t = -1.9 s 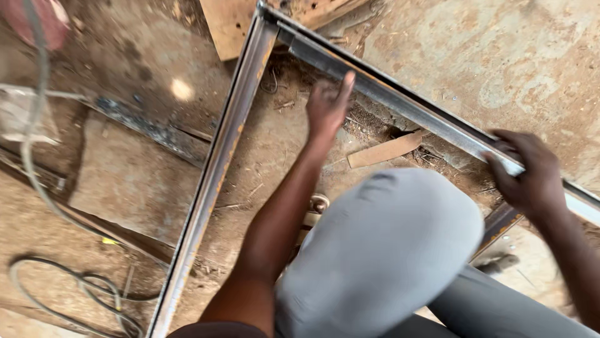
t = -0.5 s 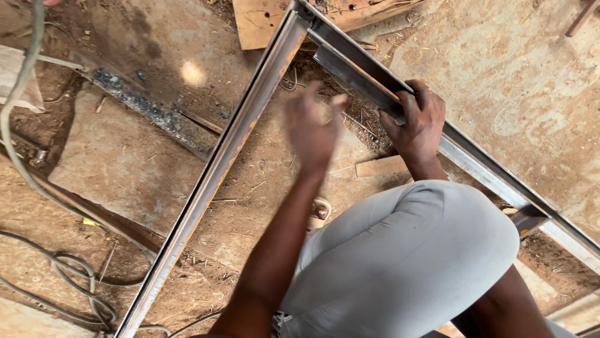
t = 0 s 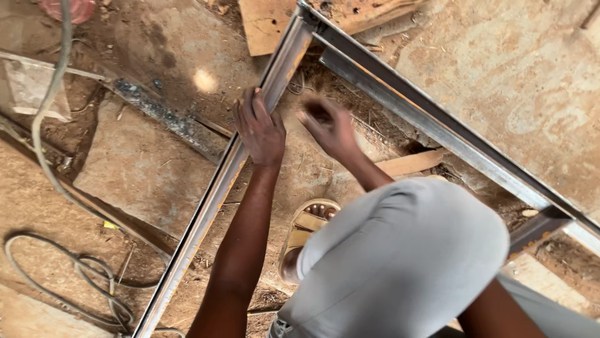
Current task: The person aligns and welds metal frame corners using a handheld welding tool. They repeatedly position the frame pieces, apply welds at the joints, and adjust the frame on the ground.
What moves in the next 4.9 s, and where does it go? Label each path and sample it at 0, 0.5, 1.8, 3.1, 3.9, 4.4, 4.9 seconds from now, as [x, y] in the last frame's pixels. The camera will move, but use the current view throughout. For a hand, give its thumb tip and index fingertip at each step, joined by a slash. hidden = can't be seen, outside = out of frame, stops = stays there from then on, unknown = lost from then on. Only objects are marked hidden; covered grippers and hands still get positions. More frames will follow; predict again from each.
long steel angle bar: [223, 183] [231, 185] [239, 176] [237, 177] [234, 186] [236, 177] [236, 177]
short steel angle bar: [436, 127] [436, 127] [438, 131] [433, 135] [405, 134] [429, 141] [428, 135]
left hand: [270, 101]/[258, 86] [280, 112]/[265, 97] [294, 113]/[269, 98] [289, 110]/[266, 98] [262, 122]/[245, 103] [267, 103]/[261, 94] [284, 117]/[271, 99]
right hand: [299, 120]/[304, 105] [271, 82]/[285, 88] [359, 96]/[370, 72] [357, 96]/[367, 70] [337, 90]/[334, 64] [344, 98]/[350, 67] [333, 92]/[342, 54]

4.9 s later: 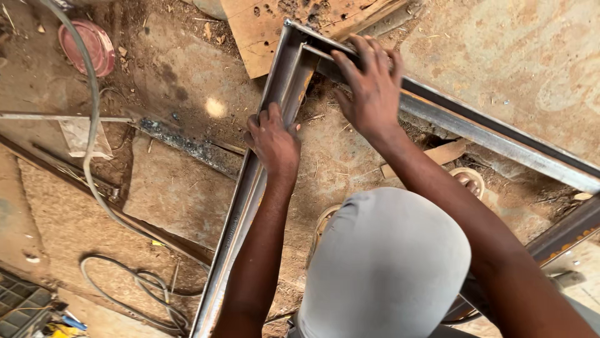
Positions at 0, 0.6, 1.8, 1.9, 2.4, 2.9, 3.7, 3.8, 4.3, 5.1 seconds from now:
long steel angle bar: [251, 192] [248, 200] [248, 203] [247, 203] [252, 194] [260, 145] [249, 193] [245, 197] [234, 207] [222, 225]
welding electrode holder with rod: hidden hidden hidden hidden hidden hidden outside [596, 283] [550, 181] [455, 267]
left hand: [293, 126]/[278, 110] [297, 125]/[281, 106] [294, 116]/[278, 100] [300, 119]/[277, 102] [285, 125]/[273, 111] [273, 115]/[252, 102] [285, 121]/[266, 105] [287, 120]/[267, 104] [294, 118]/[272, 107] [298, 124]/[271, 96]
right hand: [338, 93]/[341, 54] [320, 65]/[312, 36] [345, 92]/[320, 64] [358, 83]/[321, 60] [378, 76]/[360, 37] [499, 284]/[487, 283] [553, 278]/[560, 290] [576, 275]/[579, 280] [532, 218]/[523, 208] [394, 273]/[437, 250]

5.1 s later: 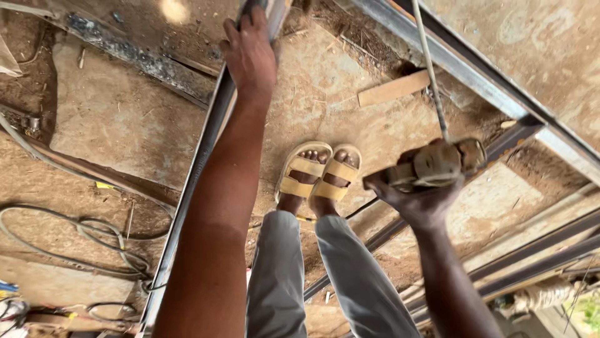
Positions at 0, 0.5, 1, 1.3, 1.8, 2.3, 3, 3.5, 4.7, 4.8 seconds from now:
short steel angle bar: [431, 52] [431, 52] [431, 52] [431, 52] [431, 52] [401, 32] [411, 34] [410, 32] stops
welding electrode holder with rod: [433, 167] [408, 181] [408, 207] [344, 172] [291, 173] [340, 158] [338, 156] [342, 149] stops
left hand: [278, 40]/[250, 1] [271, 33]/[250, 0] [327, 209]/[322, 179] [365, 217]/[300, 184] [330, 154]/[273, 153] [366, 144]/[317, 149] [355, 153]/[311, 153] [360, 150]/[313, 149] stops
right hand: [383, 178]/[418, 156] [364, 193]/[420, 181] [372, 207]/[409, 181] [322, 194]/[338, 153] [349, 179]/[344, 142] [395, 52]/[398, 7] [381, 25]/outside [382, 23]/outside [388, 28]/outside [385, 25]/outside

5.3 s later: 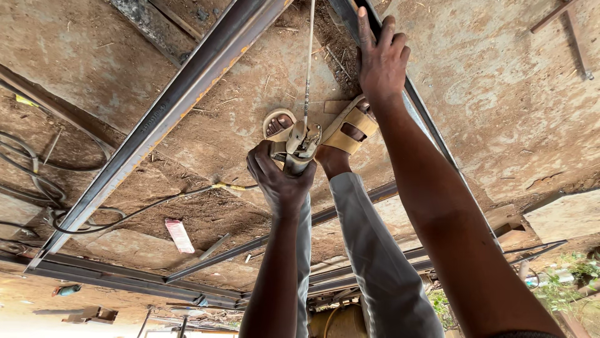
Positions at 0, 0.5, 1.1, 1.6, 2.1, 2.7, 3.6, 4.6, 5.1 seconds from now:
short steel angle bar: [380, 61] [380, 61] [381, 62] [380, 60] [378, 61] [377, 61] [363, 66] [317, 65] [291, 64]
welding electrode holder with rod: [299, 147] [300, 143] [300, 138] [300, 139] [298, 140] [291, 143] [281, 143] [75, 194] [97, 191]
left hand: [308, 157]/[270, 143] [311, 150]/[269, 135] [310, 153]/[269, 134] [312, 154]/[267, 133] [312, 152]/[264, 132] [306, 147]/[264, 136] [294, 158]/[243, 137] [124, 186]/[39, 186] [138, 192]/[60, 188]
right hand: [363, 49]/[363, 12] [367, 49]/[364, 12] [366, 49]/[364, 10] [368, 52]/[371, 17] [357, 50]/[390, 19] [371, 52]/[363, 11] [346, 55]/[345, 19] unknown

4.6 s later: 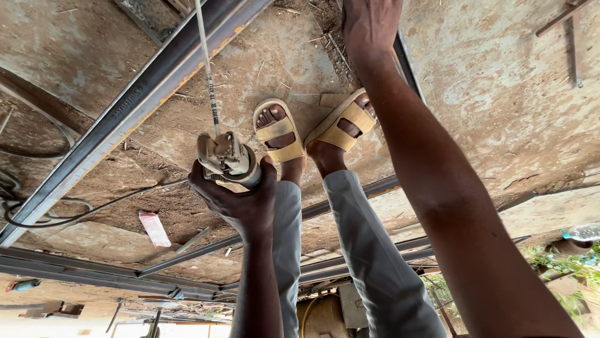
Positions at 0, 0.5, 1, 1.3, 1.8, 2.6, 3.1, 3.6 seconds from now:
short steel angle bar: [403, 61] [388, 60] [369, 49] [368, 52] [386, 59] [409, 65] [429, 86] [429, 86]
welding electrode holder with rod: [230, 162] [242, 161] [207, 174] [215, 173] [250, 165] [311, 153] [347, 180] [339, 282]
left hand: [266, 158]/[204, 155] [273, 164]/[214, 157] [243, 176]/[180, 174] [247, 175]/[188, 172] [279, 170]/[227, 162] [334, 157]/[292, 148] [359, 190]/[325, 179] [328, 335]/[279, 329]

